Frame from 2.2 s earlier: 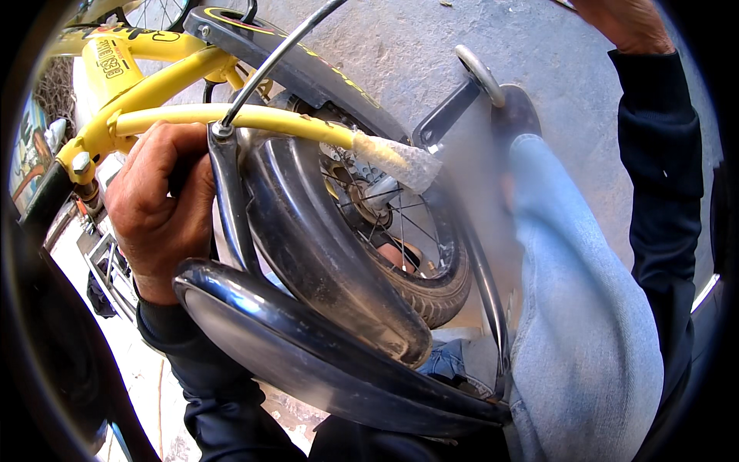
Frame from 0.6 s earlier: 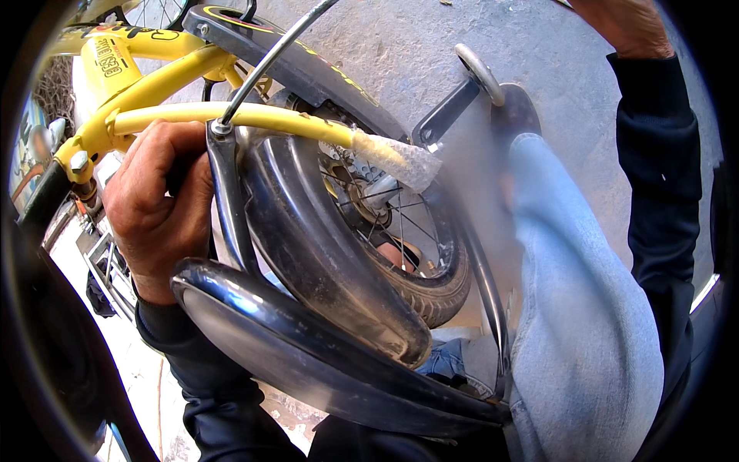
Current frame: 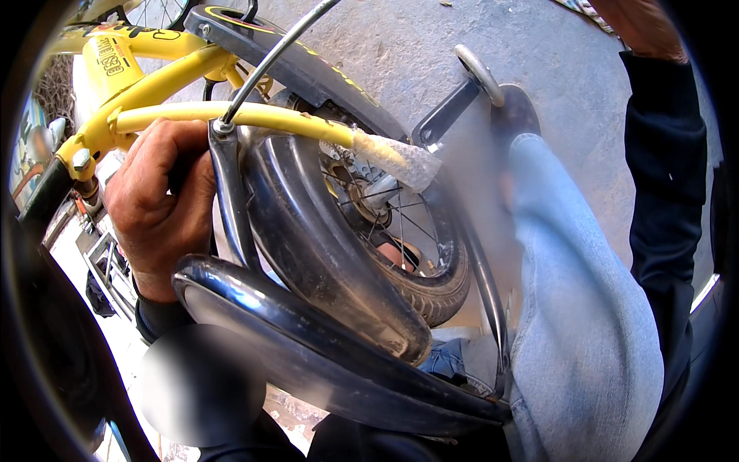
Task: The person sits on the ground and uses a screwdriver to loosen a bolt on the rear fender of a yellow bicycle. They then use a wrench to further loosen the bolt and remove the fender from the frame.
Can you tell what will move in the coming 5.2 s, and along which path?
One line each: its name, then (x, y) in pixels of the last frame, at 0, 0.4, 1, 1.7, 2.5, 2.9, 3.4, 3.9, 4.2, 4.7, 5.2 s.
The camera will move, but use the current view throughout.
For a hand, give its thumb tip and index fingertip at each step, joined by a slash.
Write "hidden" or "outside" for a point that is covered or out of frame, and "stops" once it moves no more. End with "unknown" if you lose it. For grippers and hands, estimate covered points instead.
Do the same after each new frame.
long screwdriver with yellow and black handle: (281, 46) (278, 47) (279, 49) (286, 48) (282, 44) (285, 44) (286, 42) (307, 37) (333, 28) outside (428, 4)
left hand: (216, 147)/(207, 138) (217, 144)/(209, 136) (213, 147)/(208, 138) (212, 147)/(207, 139) (210, 146)/(207, 136) (210, 146)/(207, 136) (208, 147)/(208, 134) (215, 148)/(210, 136) (221, 147)/(211, 137) (220, 161)/(210, 146) (234, 167)/(222, 162)

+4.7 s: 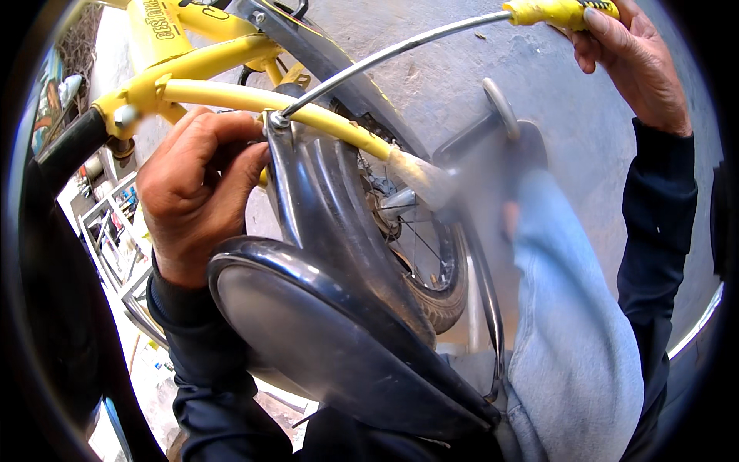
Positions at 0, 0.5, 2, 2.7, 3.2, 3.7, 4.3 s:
long screwdriver with yellow and black handle: (450, 28) (473, 39) (472, 21) (464, 22) (460, 16) stops
left hand: (260, 146)/(254, 131) (273, 156)/(264, 148) (267, 133)/(259, 117) (264, 130)/(260, 119) (261, 129)/(259, 120) stops
right hand: (577, 6)/outside (591, 27)/outside (588, 13)/outside outside outside outside outside

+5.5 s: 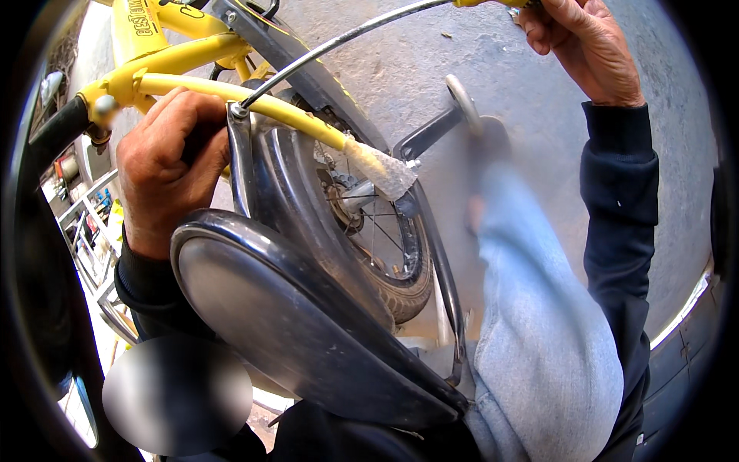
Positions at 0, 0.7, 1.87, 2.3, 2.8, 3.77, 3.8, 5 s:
long screwdriver with yellow and black handle: (376, 23) (351, 30) (365, 26) (346, 30) (340, 33) (320, 40) (318, 40) (308, 46)

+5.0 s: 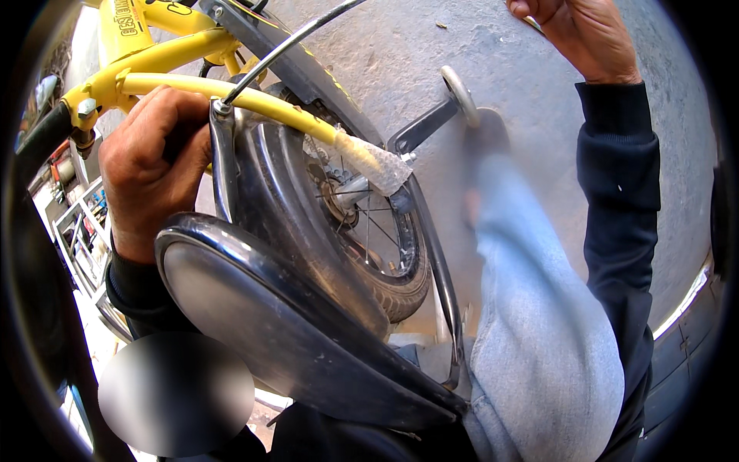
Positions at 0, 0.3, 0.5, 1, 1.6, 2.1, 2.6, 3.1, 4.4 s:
long screwdriver with yellow and black handle: (296, 38) (298, 37) (292, 38) (285, 41) (277, 44) (282, 41) stops
left hand: (214, 119)/(205, 113) (213, 119)/(205, 115) (213, 120)/(205, 115) (207, 122)/(201, 114) (197, 125)/(197, 115) (198, 124)/(202, 115) stops

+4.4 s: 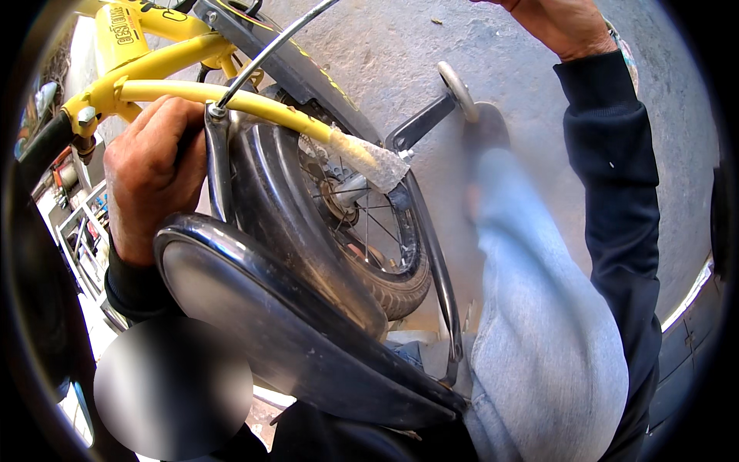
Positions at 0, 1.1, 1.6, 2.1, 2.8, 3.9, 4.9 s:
long screwdriver with yellow and black handle: (276, 43) (269, 44) (272, 41) (275, 38) (267, 44) (262, 42) (262, 47)

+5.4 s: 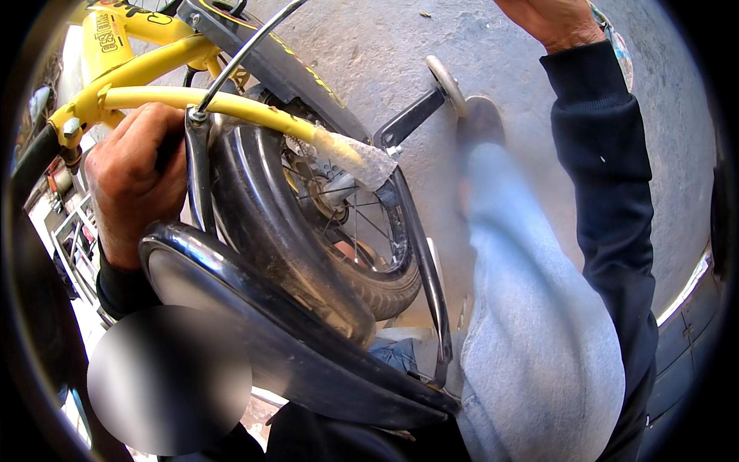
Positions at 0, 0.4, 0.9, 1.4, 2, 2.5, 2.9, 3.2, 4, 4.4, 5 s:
long screwdriver with yellow and black handle: (251, 44) (271, 42) (270, 37) (272, 38) (271, 38) (278, 35) outside outside (359, 3) stops

